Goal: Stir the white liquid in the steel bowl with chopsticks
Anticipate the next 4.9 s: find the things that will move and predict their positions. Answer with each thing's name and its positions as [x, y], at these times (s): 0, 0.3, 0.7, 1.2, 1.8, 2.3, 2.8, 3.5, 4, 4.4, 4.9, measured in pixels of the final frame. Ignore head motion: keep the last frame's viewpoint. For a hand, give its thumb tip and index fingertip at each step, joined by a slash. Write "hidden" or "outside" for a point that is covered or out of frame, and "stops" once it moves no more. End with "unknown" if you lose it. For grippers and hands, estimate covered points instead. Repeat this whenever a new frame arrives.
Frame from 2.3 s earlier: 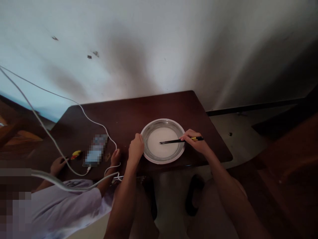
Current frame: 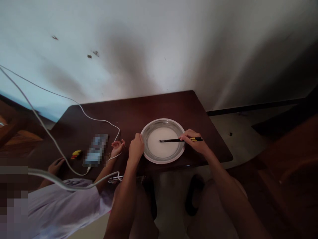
pair of black chopsticks with gold bands: [181, 140] [183, 141] [182, 140] [186, 138] [182, 141] [187, 137] [187, 140] [188, 139] [182, 141] [183, 139] [190, 138]

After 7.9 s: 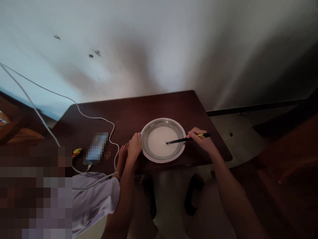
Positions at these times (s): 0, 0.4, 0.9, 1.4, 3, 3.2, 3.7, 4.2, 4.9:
left hand: [140, 134]/[142, 138] [140, 134]/[142, 138] [140, 134]/[142, 139] [141, 135]/[141, 139] [142, 134]/[146, 136] [141, 135]/[145, 138] [140, 140]/[139, 134] [138, 138]/[136, 134] [140, 140]/[136, 136]

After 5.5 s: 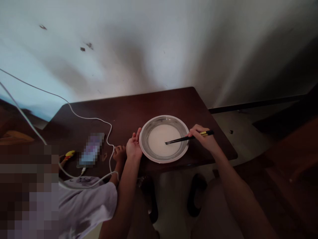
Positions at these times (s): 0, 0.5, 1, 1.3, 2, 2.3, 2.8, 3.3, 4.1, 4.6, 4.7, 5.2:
left hand: [136, 138]/[134, 135] [137, 138]/[134, 135] [137, 138]/[133, 136] [140, 139]/[134, 136] [141, 137]/[136, 135] [140, 139]/[135, 137] [140, 139]/[134, 137] [139, 140]/[134, 137] [141, 135]/[141, 129] stops

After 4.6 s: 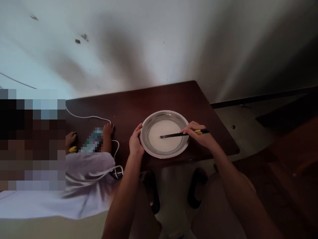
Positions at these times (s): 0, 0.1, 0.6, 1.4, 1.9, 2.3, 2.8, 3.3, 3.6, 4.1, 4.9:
pair of black chopsticks with gold bands: [185, 134] [189, 130] [192, 132] [187, 134] [190, 130] [191, 129] [191, 133] [186, 132] [186, 135] [191, 130] [194, 130]
right hand: [188, 129]/[186, 134] [190, 126]/[188, 131] [192, 125]/[190, 132] [189, 128]/[187, 134] [191, 125]/[189, 131] [192, 125]/[189, 130] [191, 126]/[190, 132] [189, 128]/[187, 133] [189, 129]/[188, 134] [192, 126]/[190, 131] [194, 124]/[191, 130]

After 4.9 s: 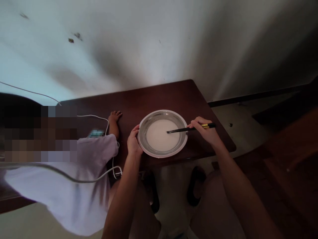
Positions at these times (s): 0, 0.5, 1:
pair of black chopsticks with gold bands: [191, 129] [187, 132] [184, 129]

